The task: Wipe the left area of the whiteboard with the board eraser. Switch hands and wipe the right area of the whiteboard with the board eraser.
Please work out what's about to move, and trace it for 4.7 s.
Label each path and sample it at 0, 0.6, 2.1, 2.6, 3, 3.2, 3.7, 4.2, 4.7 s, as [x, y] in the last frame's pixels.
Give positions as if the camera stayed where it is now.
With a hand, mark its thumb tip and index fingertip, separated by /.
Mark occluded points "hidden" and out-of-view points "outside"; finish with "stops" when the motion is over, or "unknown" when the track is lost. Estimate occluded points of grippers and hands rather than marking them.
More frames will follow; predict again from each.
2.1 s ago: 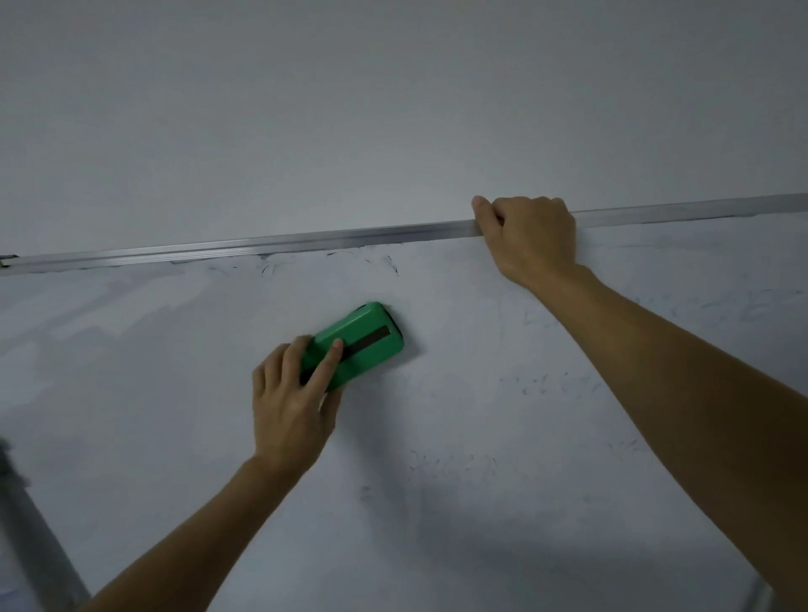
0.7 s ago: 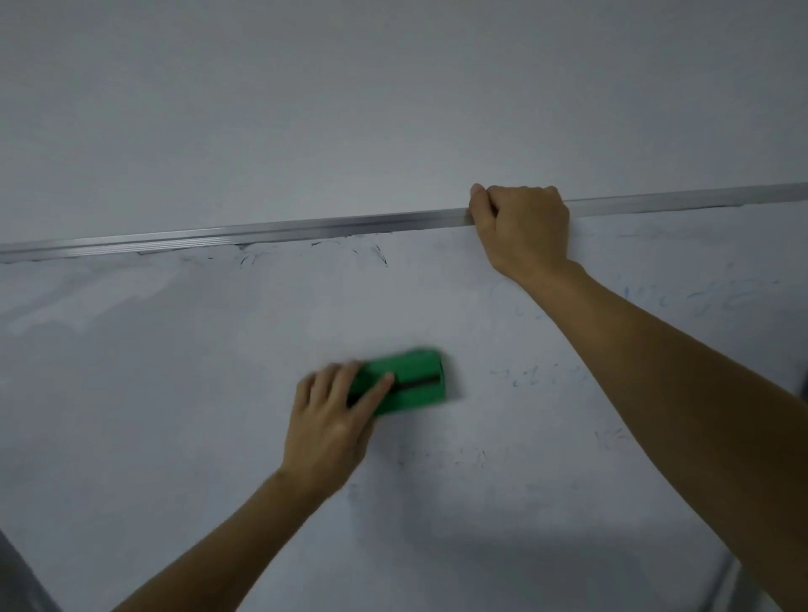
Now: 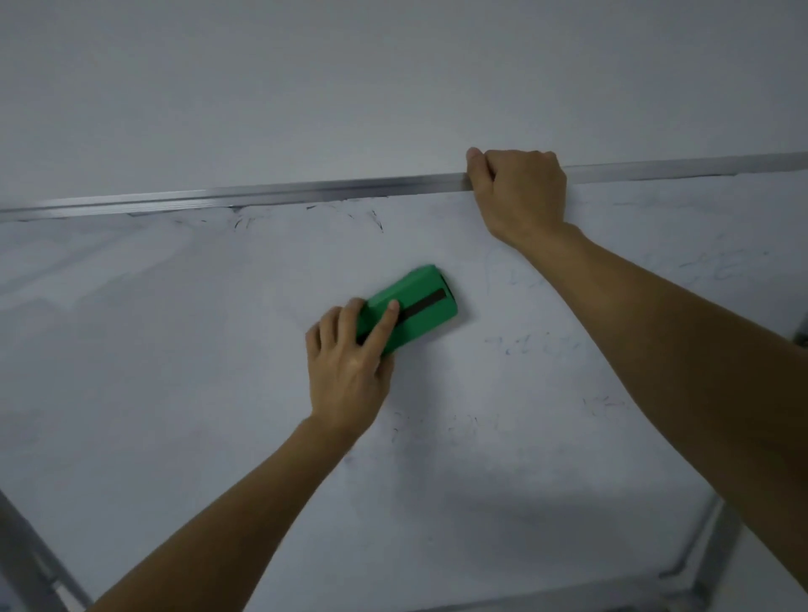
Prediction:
green board eraser: [405, 310] [361, 409] [399, 453] [416, 468] [495, 391] [486, 372] [485, 442] [446, 447] [398, 468]
left hand: [386, 345]/[389, 304] [340, 433]/[352, 401] [382, 496]/[394, 450] [393, 494]/[391, 449] [294, 191]/[275, 149] [297, 184]/[256, 200] [299, 186]/[257, 202] [365, 177]/[328, 191] [362, 170]/[319, 197]
right hand: [478, 144]/[490, 192] [477, 142]/[488, 186] [479, 270]/[479, 250] [426, 521]/[440, 477] [465, 427]/[520, 376] [450, 386]/[511, 356] [448, 444]/[513, 435] [415, 449]/[475, 442] [368, 474]/[433, 454]

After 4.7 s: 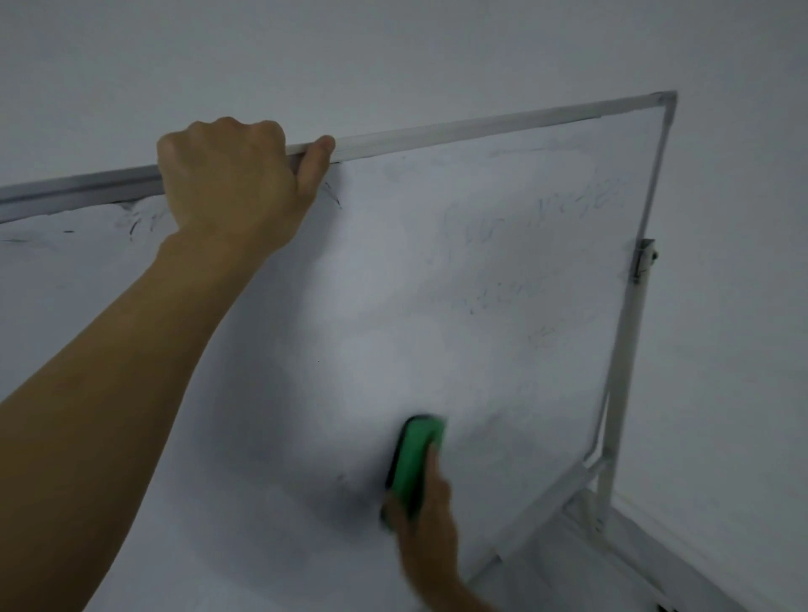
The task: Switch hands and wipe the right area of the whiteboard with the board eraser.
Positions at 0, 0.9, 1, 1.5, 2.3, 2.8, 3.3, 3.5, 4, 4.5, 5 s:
green board eraser: [413, 471] [462, 394] [388, 446] [460, 397] [523, 330] [450, 307] [472, 315] [533, 208] [546, 208] [552, 194] [534, 181]
left hand: [325, 128]/[259, 174] [310, 131]/[248, 170] [305, 133]/[243, 172] [303, 132]/[245, 173] [313, 137]/[250, 169] [357, 109]/[309, 171] [341, 106]/[306, 169] [342, 103]/[309, 166] [340, 102]/[309, 167] [340, 104]/[310, 168] [334, 113]/[313, 169]
right hand: [382, 493]/[443, 440] [434, 405]/[485, 387] [348, 474]/[410, 422] [431, 414]/[486, 385] [499, 329]/[547, 298] [432, 334]/[446, 282] [467, 340]/[464, 299] [514, 230]/[533, 183] [525, 231]/[547, 184] [523, 211]/[557, 166] [505, 202]/[537, 156]

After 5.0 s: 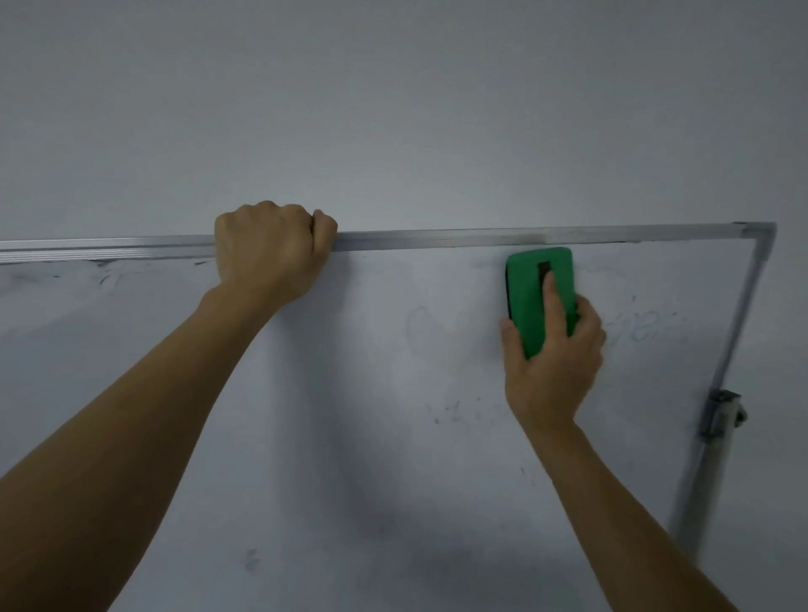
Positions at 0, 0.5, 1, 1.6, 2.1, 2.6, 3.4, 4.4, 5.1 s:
green board eraser: [542, 303] [500, 291] [563, 413] [592, 438] [617, 424] [585, 427] [464, 495] [459, 491] [532, 413]
left hand: [312, 211]/[285, 255] [312, 208]/[285, 252] [378, 201]/[346, 246] stops
right hand: [504, 318]/[550, 277] [472, 315]/[504, 265] [541, 433]/[583, 387] [564, 451]/[606, 415] [585, 430]/[635, 402] [556, 437]/[598, 402] [455, 520]/[458, 474] [452, 519]/[454, 468] [511, 431]/[540, 385]

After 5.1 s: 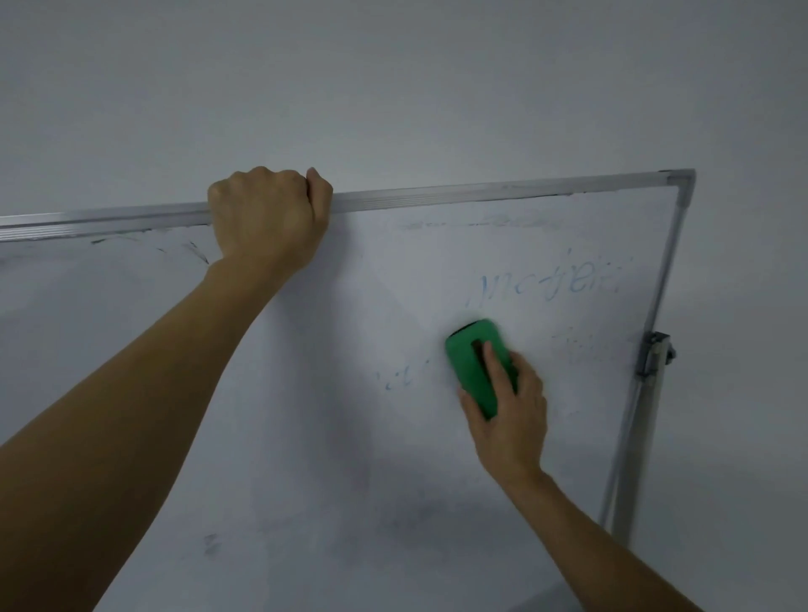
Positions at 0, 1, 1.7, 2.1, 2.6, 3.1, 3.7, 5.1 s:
green board eraser: [484, 370] [472, 351] [386, 454] [376, 410] [533, 389] [529, 353] [596, 325] [605, 360]
left hand: [304, 164]/[282, 217] [305, 165]/[284, 219] [304, 166]/[281, 220] [306, 165]/[283, 219] [312, 167]/[288, 221] [315, 167]/[287, 221] [456, 161]/[428, 203] [450, 160]/[423, 201]
right hand: [465, 389]/[490, 343] [452, 372]/[481, 326] [391, 477]/[372, 439] [378, 436]/[371, 393] [508, 390]/[558, 361] [505, 370]/[546, 321] [576, 345]/[597, 303] [599, 380]/[599, 343]

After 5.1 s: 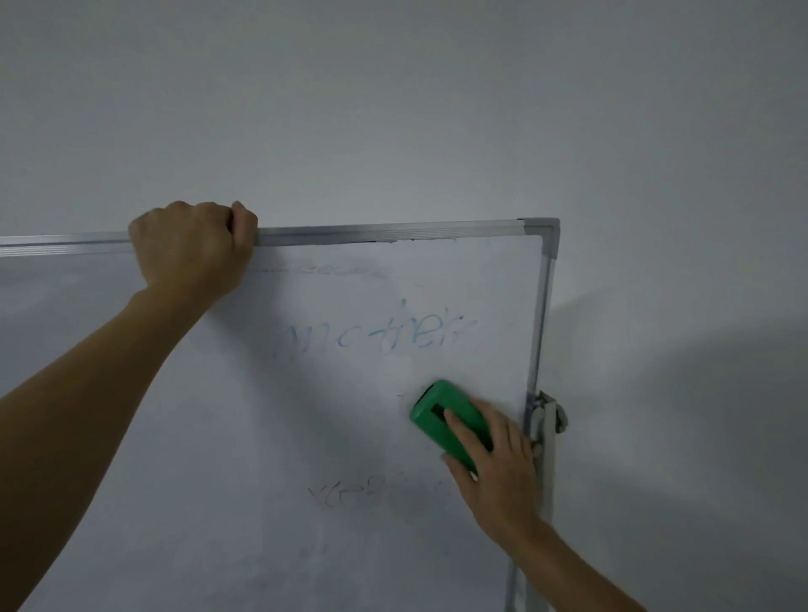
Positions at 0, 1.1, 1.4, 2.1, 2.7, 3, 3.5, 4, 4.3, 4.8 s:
green board eraser: [453, 427] [483, 396] [437, 394] [455, 369] [517, 333] [385, 394] [349, 402] [327, 373] [423, 351] [370, 351]
left hand: [229, 198]/[216, 240] [226, 200]/[216, 240] [231, 200]/[218, 242] [226, 201]/[212, 248] [232, 201]/[219, 247] [225, 201]/[212, 246] [233, 201]/[216, 249] [150, 207]/[122, 242] [132, 204]/[104, 247] [137, 202]/[103, 252]
right hand: [445, 450]/[447, 406] [467, 414]/[485, 374] [424, 416]/[438, 373] [446, 388]/[453, 349] [486, 342]/[527, 311] [380, 420]/[379, 380] [342, 429]/[343, 386] [308, 397]/[334, 349] [401, 366]/[432, 323] [358, 372]/[376, 325]

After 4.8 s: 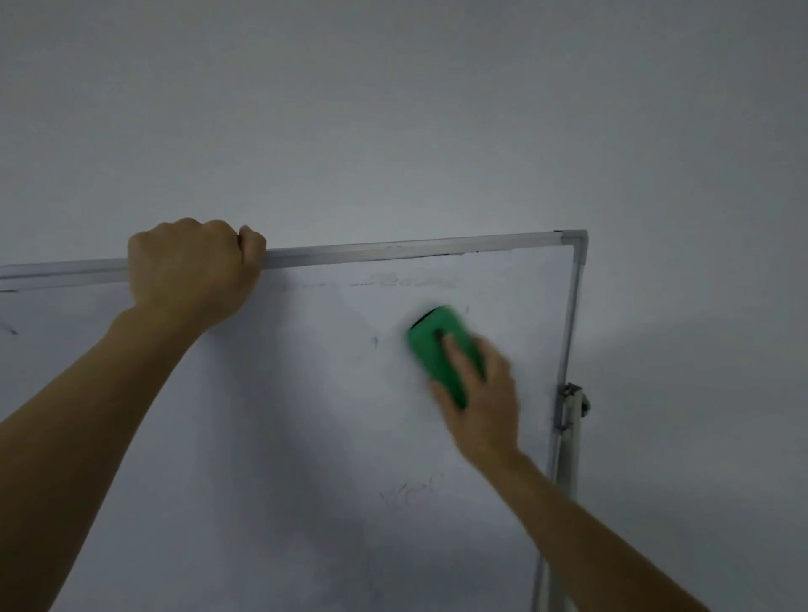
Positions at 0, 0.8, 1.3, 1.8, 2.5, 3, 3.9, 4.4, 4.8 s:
green board eraser: [447, 356] [454, 375] [416, 354] [408, 357] [406, 465] [449, 452] [519, 442] [522, 447] [506, 456]
left hand: [239, 221]/[209, 272] [245, 220]/[218, 269] [243, 219]/[217, 268] [237, 221]/[208, 271] [248, 219]/[218, 267] [409, 223]/[366, 260] [407, 222]/[366, 258] [397, 223]/[360, 260] [395, 222]/[360, 261]
right hand: [435, 377]/[452, 331] [428, 388]/[462, 348] [399, 377]/[422, 329] [391, 379]/[414, 332] [400, 493]/[399, 447] [430, 473]/[456, 427] [496, 442]/[538, 417] [501, 440]/[545, 421] [490, 467]/[513, 435]

